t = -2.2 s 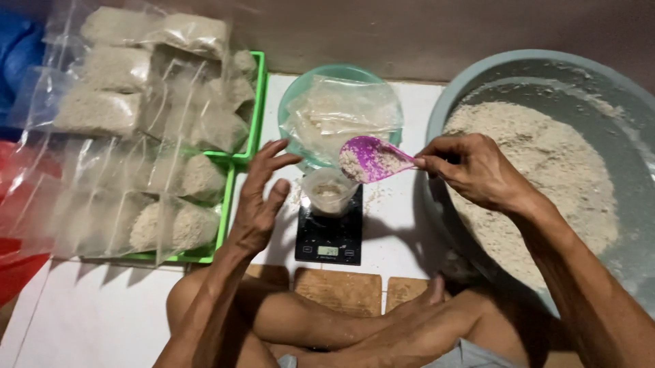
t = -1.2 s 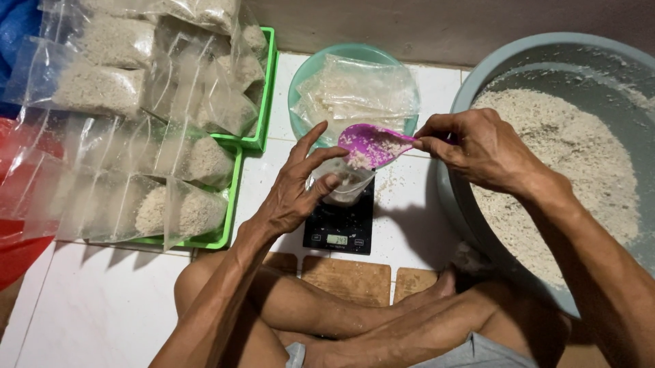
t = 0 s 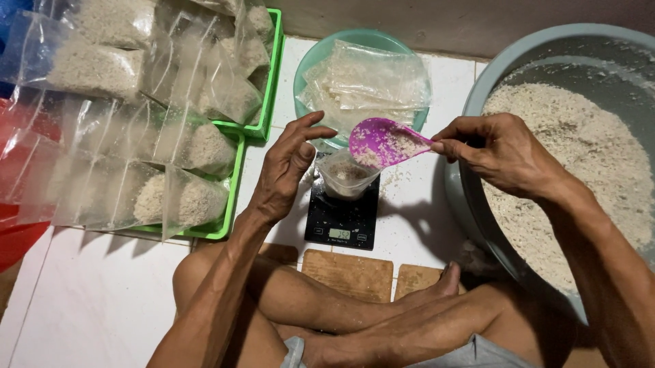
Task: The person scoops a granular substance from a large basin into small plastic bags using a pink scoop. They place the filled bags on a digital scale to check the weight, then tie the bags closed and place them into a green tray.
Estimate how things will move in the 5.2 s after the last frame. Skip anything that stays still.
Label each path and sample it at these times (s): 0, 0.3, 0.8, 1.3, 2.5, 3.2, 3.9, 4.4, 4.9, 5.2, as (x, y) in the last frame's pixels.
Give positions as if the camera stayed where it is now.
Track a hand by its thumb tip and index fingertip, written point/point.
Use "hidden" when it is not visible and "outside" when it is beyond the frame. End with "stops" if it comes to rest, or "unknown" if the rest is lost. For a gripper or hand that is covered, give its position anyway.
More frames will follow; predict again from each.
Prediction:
pink plastic scoop: (399, 143) (463, 132) (622, 202) (600, 193) hidden hidden (594, 205) stops
small clear plastic bag: (347, 176) (347, 176) (347, 176) (347, 176) (347, 176) (347, 176) (347, 176) (347, 176) (348, 189) (365, 211)
left hand: (309, 148)/(334, 134) (325, 154)/(343, 139) (540, 220)/(526, 217) (535, 214)/(550, 184) outside outside (276, 180)/(264, 163) (314, 177)/(317, 155) (318, 173)/(328, 173) (325, 187)/(337, 183)
right hand: (442, 149)/(437, 150) (507, 149)/(499, 152) outside (615, 219)/(611, 220) (628, 166)/(578, 133) outside (397, 193)/(423, 164) (378, 184)/(379, 158) (390, 180)/(384, 174) (412, 211)/(421, 195)

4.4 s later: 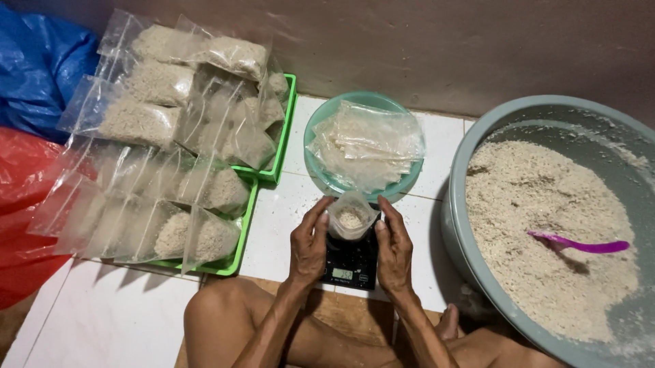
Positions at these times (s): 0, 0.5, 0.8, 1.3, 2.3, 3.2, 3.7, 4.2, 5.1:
small clear plastic bag: (351, 217) (354, 227) (369, 245) (386, 311) (408, 332) (395, 332) (385, 321) (369, 320) (315, 265)
left hand: (324, 215)/(326, 197) (329, 212)/(337, 213) (338, 223)/(348, 220) (360, 316)/(357, 265) (398, 314)/(410, 308) (384, 313)/(385, 317) (374, 304)/(370, 307) (351, 302)/(352, 312) (294, 255)/(291, 257)
right hand: (380, 223)/(381, 200) (391, 220)/(385, 214) (410, 247)/(418, 233) (424, 298)/(424, 286) (429, 320)/(428, 310) (408, 321)/(404, 319) (406, 317)/(402, 310) (383, 308)/(376, 309) (331, 255)/(325, 253)

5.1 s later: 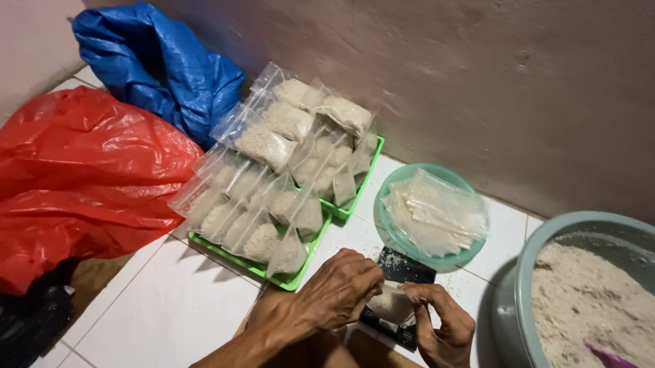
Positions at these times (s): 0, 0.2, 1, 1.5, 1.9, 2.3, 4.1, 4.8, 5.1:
small clear plastic bag: (391, 304) (381, 291) (361, 235) (323, 152) (321, 127) (324, 133) (326, 138) stops
small clear plastic bag: hidden hidden hidden hidden hidden hidden (455, 211) (485, 187) (490, 231)
left hand: (376, 289)/(374, 289) (366, 274)/(361, 271) (341, 256)/(329, 209) (328, 151)/(314, 160) (323, 123)/(311, 138) (333, 127)/(315, 142) (440, 225)/(467, 190) (467, 213)/(489, 156) (491, 270)/(484, 191)
right hand: (413, 298)/(409, 294) (403, 281)/(398, 276) (385, 212)/(378, 209) (371, 129)/(375, 121) (365, 169)/(372, 155) (357, 165)/(356, 152) unknown

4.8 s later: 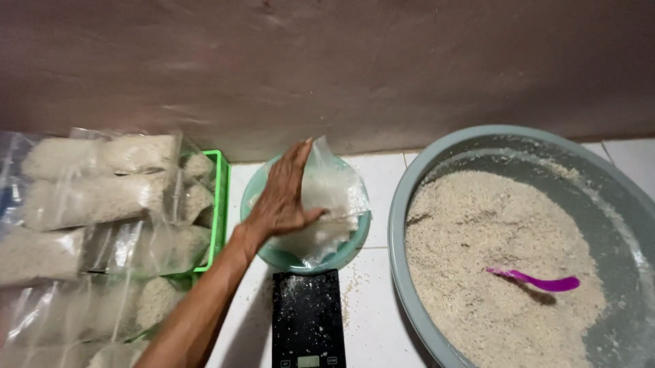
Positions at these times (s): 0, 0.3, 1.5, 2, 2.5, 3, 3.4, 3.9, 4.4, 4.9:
pink plastic scoop: (530, 281) (530, 281) (530, 281) (514, 275) (573, 313) (608, 257) (551, 272) (607, 283) (545, 288) (611, 253)
small clear plastic bag: (325, 181) (330, 254) (487, 266) (463, 268) (469, 274) (471, 279) (475, 279) (521, 300) (527, 299) (487, 280)
left hand: (325, 216)/(311, 145) (354, 295)/(302, 211) (525, 313)/(469, 228) (488, 296)/(443, 234) (492, 302)/(454, 241) (488, 306)/(457, 245) (495, 310)/(457, 243) (532, 335)/(501, 256) (528, 329)/(506, 257) (493, 310)/(464, 249)

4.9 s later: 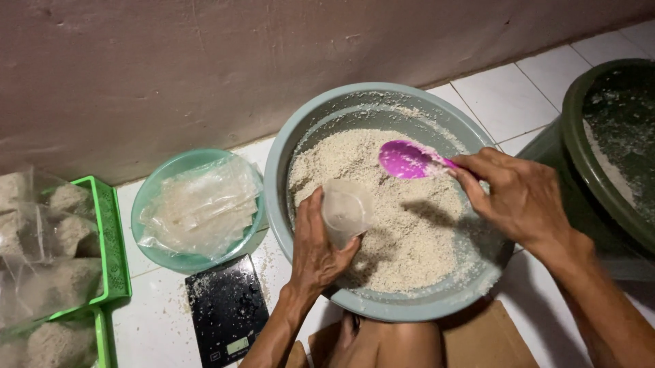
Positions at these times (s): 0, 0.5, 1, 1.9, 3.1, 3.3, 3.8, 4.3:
pink plastic scoop: (420, 160) (401, 139) (397, 186) (409, 178) (417, 196) (403, 208) (415, 200) (383, 186)
left hand: (360, 235)/(320, 192) (354, 234)/(317, 192) (355, 235)/(317, 192) (360, 234)/(323, 190) (359, 230)/(312, 181) (363, 231)/(316, 181) (363, 233)/(319, 187) (365, 231)/(323, 190)
right hand: (452, 177)/(451, 163) (425, 137)/(424, 146) (402, 182)/(399, 190) (444, 186)/(436, 189) (445, 206)/(444, 211) (420, 218)/(420, 221) (440, 209)/(436, 212) (417, 188)/(415, 188)

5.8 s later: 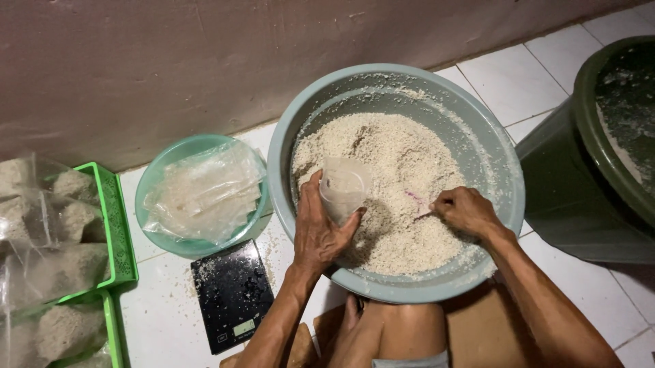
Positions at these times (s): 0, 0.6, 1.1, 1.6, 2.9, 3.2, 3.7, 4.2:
pink plastic scoop: (418, 206) (420, 158) (348, 176) (411, 145) (418, 158) (386, 155) (345, 171) (410, 144)
right hand: (434, 208)/(433, 214) (456, 160)/(454, 168) (380, 187)/(381, 188) (443, 159)/(446, 160) (451, 162)/(450, 166) (421, 154)/(421, 155) (381, 180)/(384, 183) (441, 159)/(445, 164)

